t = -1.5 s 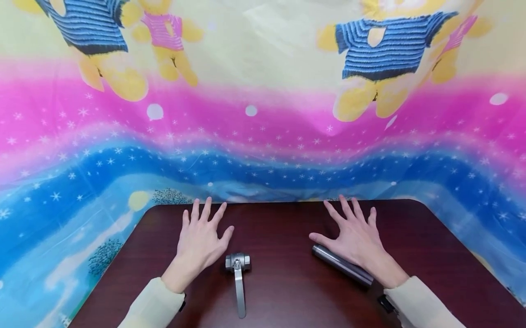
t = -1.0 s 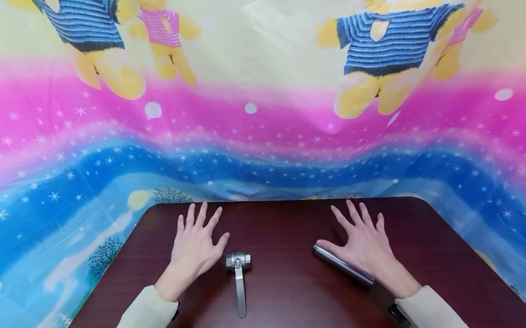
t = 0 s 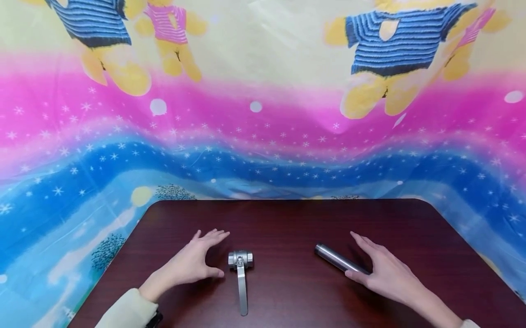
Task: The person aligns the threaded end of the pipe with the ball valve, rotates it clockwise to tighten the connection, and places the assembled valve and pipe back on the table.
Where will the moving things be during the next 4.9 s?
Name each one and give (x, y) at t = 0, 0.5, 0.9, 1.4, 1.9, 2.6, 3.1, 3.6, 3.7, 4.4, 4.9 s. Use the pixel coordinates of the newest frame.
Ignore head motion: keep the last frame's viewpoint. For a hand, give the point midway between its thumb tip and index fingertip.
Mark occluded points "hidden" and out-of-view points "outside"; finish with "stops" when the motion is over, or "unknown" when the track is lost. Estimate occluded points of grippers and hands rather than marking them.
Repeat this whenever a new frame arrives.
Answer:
metal ball valve with lever handle: (241, 261) (241, 261) (241, 261) (241, 261) (240, 261) (240, 262) (241, 260) (242, 253) (242, 251) (248, 245) (254, 241)
threaded steel pipe: (345, 263) (345, 263) (347, 264) (355, 262) (358, 262) (358, 262) (358, 259) (356, 254) (354, 253) (338, 240) (330, 238)
left hand: (229, 253) (239, 258) (241, 262) (241, 261) (243, 262) (243, 263) (243, 262) (244, 255) (243, 253) (249, 245) (253, 241)
right hand: (350, 253) (358, 270) (361, 275) (374, 270) (370, 267) (371, 269) (372, 263) (371, 255) (370, 254) (355, 241) (346, 239)

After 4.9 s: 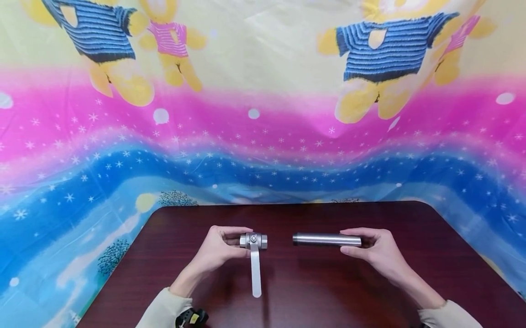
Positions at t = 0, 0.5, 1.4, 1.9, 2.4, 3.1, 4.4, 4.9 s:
threaded steel pipe: (327, 240) (320, 238) (310, 238) (307, 238) (307, 238) (307, 240) stops
right hand: (344, 240) (338, 240) (329, 238) (325, 239) stops

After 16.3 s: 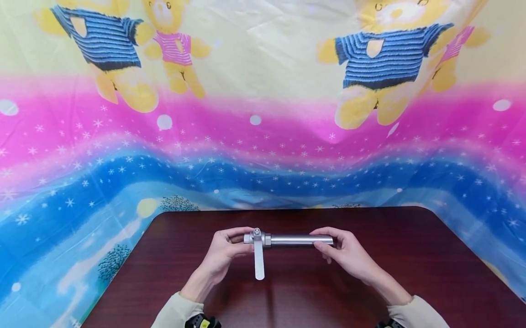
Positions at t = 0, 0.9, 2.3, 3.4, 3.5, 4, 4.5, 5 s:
metal ball valve with lever handle: (257, 241) (258, 241) (257, 241) (257, 242) (257, 242) (257, 243) (257, 244) (257, 254)
threaded steel pipe: (301, 241) (301, 240) (300, 240) (300, 241) (299, 242) (300, 242) (300, 243) (295, 254)
left hand: (257, 240) (258, 241) (257, 240) (257, 242) (257, 242) (257, 242) (258, 244) (257, 254)
right hand: (315, 241) (316, 243) (314, 242) (313, 243) (313, 245) (315, 245) (315, 248) (316, 259)

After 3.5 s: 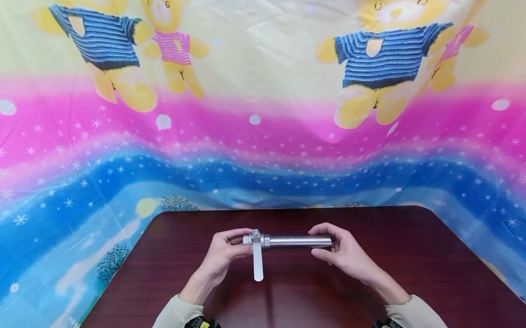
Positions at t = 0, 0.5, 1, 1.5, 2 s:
metal ball valve with lever handle: (256, 241) (257, 243) (256, 244) (256, 253) (256, 257)
threaded steel pipe: (299, 241) (300, 242) (300, 243) (295, 254) (292, 257)
left hand: (256, 242) (257, 242) (258, 244) (257, 254) (256, 259)
right hand: (313, 244) (314, 245) (315, 248) (315, 259) (314, 261)

